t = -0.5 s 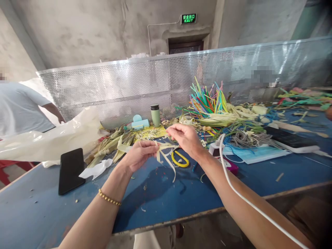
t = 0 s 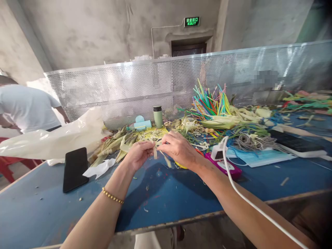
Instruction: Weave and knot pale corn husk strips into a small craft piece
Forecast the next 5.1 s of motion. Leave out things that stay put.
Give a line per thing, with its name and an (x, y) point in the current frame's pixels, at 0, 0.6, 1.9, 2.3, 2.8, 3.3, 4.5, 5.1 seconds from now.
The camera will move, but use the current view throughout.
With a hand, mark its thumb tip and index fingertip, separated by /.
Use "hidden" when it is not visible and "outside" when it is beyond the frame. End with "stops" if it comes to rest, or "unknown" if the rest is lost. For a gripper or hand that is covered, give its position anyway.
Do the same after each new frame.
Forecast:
pale woven corn husk strips: (156, 147) (159, 146) (161, 146) (158, 148) (160, 148) (160, 148) (162, 162) (166, 152)
left hand: (156, 144)/(155, 146) (163, 150)/(161, 153) (164, 149)/(161, 146) (161, 149)/(158, 145) (163, 149)/(159, 148) (165, 150)/(161, 149) (166, 165)/(164, 162) (167, 159)/(162, 157)
right hand: (162, 149)/(158, 151) (160, 148)/(162, 149) (162, 145)/(163, 147) (169, 147)/(165, 149) (170, 140)/(168, 145) (163, 143)/(164, 147) (164, 156)/(163, 157) (165, 138)/(163, 141)

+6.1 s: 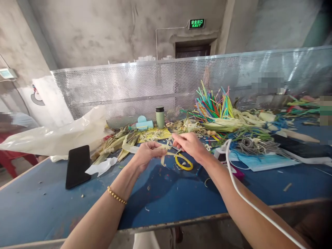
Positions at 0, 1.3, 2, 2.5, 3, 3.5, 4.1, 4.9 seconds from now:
left hand: (168, 152)/(164, 152) (168, 152)/(163, 152) (171, 158)/(167, 153) (169, 155)/(166, 155) (171, 156)/(168, 157) (166, 150)/(163, 150) (162, 143)/(159, 146) (167, 154)/(166, 147)
right hand: (171, 135)/(173, 146) (165, 146)/(167, 148) (163, 153)/(166, 152) (165, 142)/(168, 149) (165, 140)/(166, 147) (163, 145)/(164, 149) (162, 150)/(167, 157) (166, 145)/(166, 149)

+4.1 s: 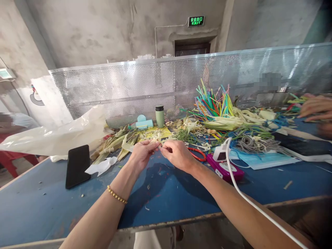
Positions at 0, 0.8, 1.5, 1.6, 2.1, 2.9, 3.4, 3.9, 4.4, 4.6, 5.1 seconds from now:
pale woven corn husk strips: (160, 145) (163, 149) (163, 149) (162, 149) (162, 153) (165, 146) (165, 146) (162, 144) stops
left hand: (161, 143)/(158, 145) (167, 153)/(166, 146) (169, 155)/(166, 156) (169, 155)/(167, 155) (174, 161)/(172, 154) (167, 147)/(168, 149) (169, 148)/(167, 149) (164, 144)/(163, 147) (164, 142)/(160, 145) stops
right hand: (162, 149)/(166, 156) (165, 144)/(166, 148) (163, 146)/(164, 149) (161, 148)/(162, 149) (156, 150)/(157, 151) (164, 141)/(167, 144) (164, 140)/(167, 144) (162, 144)/(167, 151) (164, 145)/(166, 148) stops

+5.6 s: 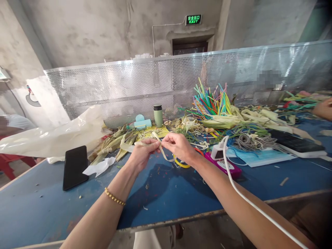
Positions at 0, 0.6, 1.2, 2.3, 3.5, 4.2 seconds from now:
right hand: (162, 143)/(163, 146) (162, 140)/(166, 148) (164, 146)/(164, 148) (162, 140)/(164, 143) (169, 135)/(169, 137) (159, 145)/(163, 152)

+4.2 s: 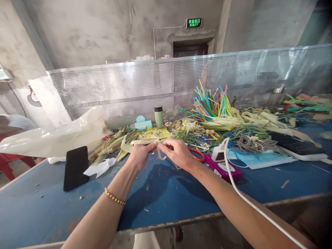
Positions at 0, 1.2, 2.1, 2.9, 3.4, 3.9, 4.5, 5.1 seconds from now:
pale woven corn husk strips: (157, 144) (160, 144) (161, 147) (161, 148) (159, 153) (165, 146) stops
left hand: (160, 142)/(158, 145) (164, 146)/(163, 145) (163, 152)/(161, 155) (167, 150)/(164, 154) (170, 161)/(166, 161) (164, 149)/(161, 142) (170, 148)/(165, 144) (170, 150)/(169, 151)
right hand: (160, 146)/(164, 154) (162, 142)/(165, 148) (160, 145)/(166, 149) (163, 142)/(167, 149) (160, 149)/(162, 150) (164, 141)/(167, 144) (164, 138)/(167, 141) (166, 138)/(169, 141)

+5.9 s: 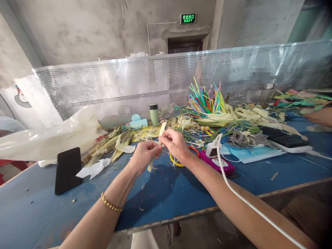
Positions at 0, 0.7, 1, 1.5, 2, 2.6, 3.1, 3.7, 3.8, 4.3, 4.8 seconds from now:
left hand: (165, 146)/(161, 153) (165, 148)/(165, 152) (159, 145)/(158, 144) (157, 143)/(154, 141) (157, 143)/(154, 141) (160, 144)/(159, 148) (161, 146)/(160, 150) (161, 148)/(157, 154) (160, 147)/(157, 154) (162, 147)/(158, 153) (160, 149)/(157, 154)
right hand: (160, 137)/(163, 140) (160, 136)/(163, 139) (158, 139)/(160, 144) (156, 143)/(157, 143) (157, 140)/(157, 141) (155, 148)/(155, 146) (159, 146)/(160, 149) (162, 146)/(160, 147) stops

